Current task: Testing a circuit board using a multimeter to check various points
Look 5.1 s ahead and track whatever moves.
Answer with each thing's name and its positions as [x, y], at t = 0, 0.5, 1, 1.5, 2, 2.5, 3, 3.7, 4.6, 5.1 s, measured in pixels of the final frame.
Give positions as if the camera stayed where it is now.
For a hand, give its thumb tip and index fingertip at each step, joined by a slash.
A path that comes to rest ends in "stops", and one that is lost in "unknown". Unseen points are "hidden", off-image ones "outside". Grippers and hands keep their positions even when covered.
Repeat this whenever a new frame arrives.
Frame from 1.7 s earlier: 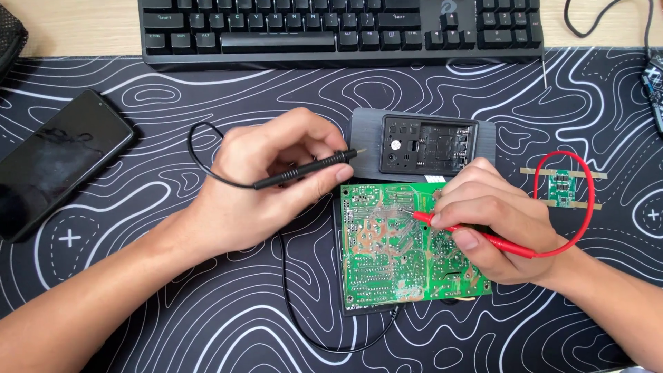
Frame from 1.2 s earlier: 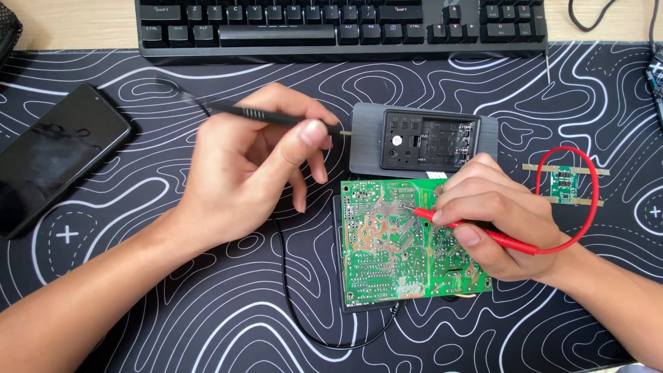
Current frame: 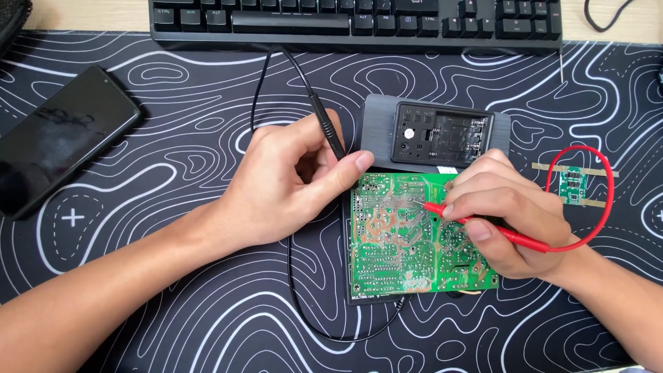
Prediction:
black multimeter probe: [329, 133] [329, 134] [331, 153] [331, 169] [330, 167] [326, 166] [370, 228] [344, 152] [335, 127] [324, 122]
left hand: [363, 158]/[323, 176] [362, 158]/[336, 167] [365, 176]/[321, 194] [364, 181]/[316, 195] [363, 179]/[322, 195] [361, 181]/[325, 202] [381, 200]/[351, 196] [369, 178]/[349, 173] [379, 161]/[319, 174] [362, 138]/[313, 184]

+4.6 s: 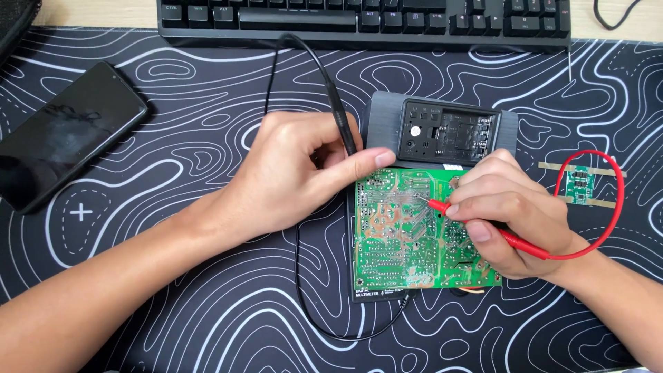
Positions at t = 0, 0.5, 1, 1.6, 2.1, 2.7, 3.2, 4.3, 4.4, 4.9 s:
black multimeter probe: [343, 124] [332, 120] [323, 121] [325, 121] [325, 125] stops
left hand: [387, 159]/[326, 171] [370, 136]/[319, 181] [365, 135]/[313, 173] [367, 138]/[318, 183] [367, 141]/[314, 180] [369, 144]/[321, 192] [368, 145]/[319, 193] [366, 145]/[327, 198] [366, 145]/[331, 199] [367, 146]/[324, 196]

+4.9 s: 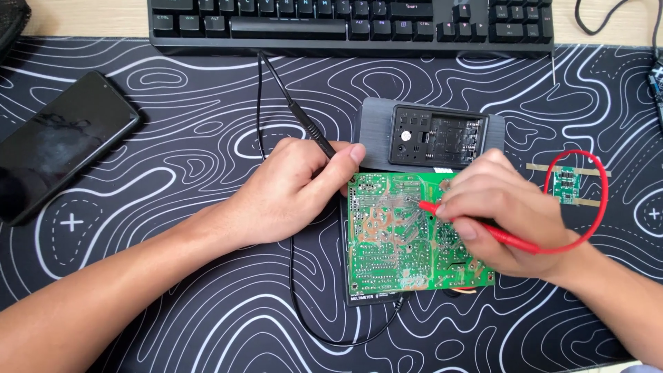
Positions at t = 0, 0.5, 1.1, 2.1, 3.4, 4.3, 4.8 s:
red multimeter probe: [477, 226] [440, 215] [463, 198] [431, 252] [488, 156] [468, 178] [461, 199]
left hand: [359, 151]/[319, 201] [360, 150]/[320, 198] [360, 154]/[335, 205] [361, 154]/[318, 204] [359, 157]/[325, 204] [361, 156]/[330, 201] [360, 157]/[333, 203]
right hand: [460, 227]/[441, 216] [408, 215]/[425, 209] [421, 220]/[425, 204] [423, 234]/[412, 221] [458, 167]/[460, 167] [430, 190]/[440, 183] [426, 216]/[423, 206]

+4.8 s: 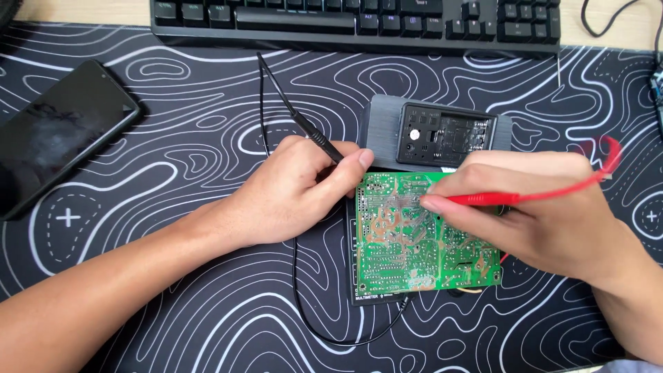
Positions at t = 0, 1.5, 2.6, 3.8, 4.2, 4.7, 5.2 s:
black multimeter probe: [322, 142] [321, 141] [335, 151] [336, 133] stops
red multimeter probe: [469, 200] [463, 228] [478, 194] [472, 196] [476, 161] [487, 166] [491, 209]
left hand: [367, 155]/[338, 202] [367, 153]/[334, 202] [374, 191]/[308, 207] [361, 235]/[341, 228] [361, 233]/[340, 229] [361, 233]/[335, 229] [362, 233]/[333, 226]
right hand: [433, 215]/[430, 206] [432, 218]/[478, 220] [454, 191]/[470, 210] [449, 199]/[469, 209] [454, 160]/[479, 196] [468, 159]/[477, 191] [497, 212]/[477, 206]

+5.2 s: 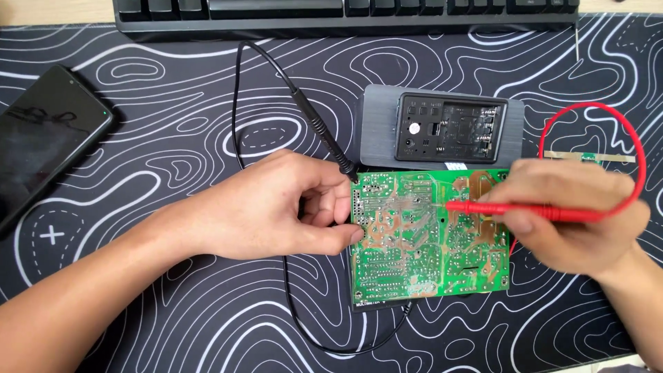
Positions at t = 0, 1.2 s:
red multimeter probe: [501, 209] [508, 231]
right hand: [507, 214]/[486, 204] [494, 230]/[481, 211]

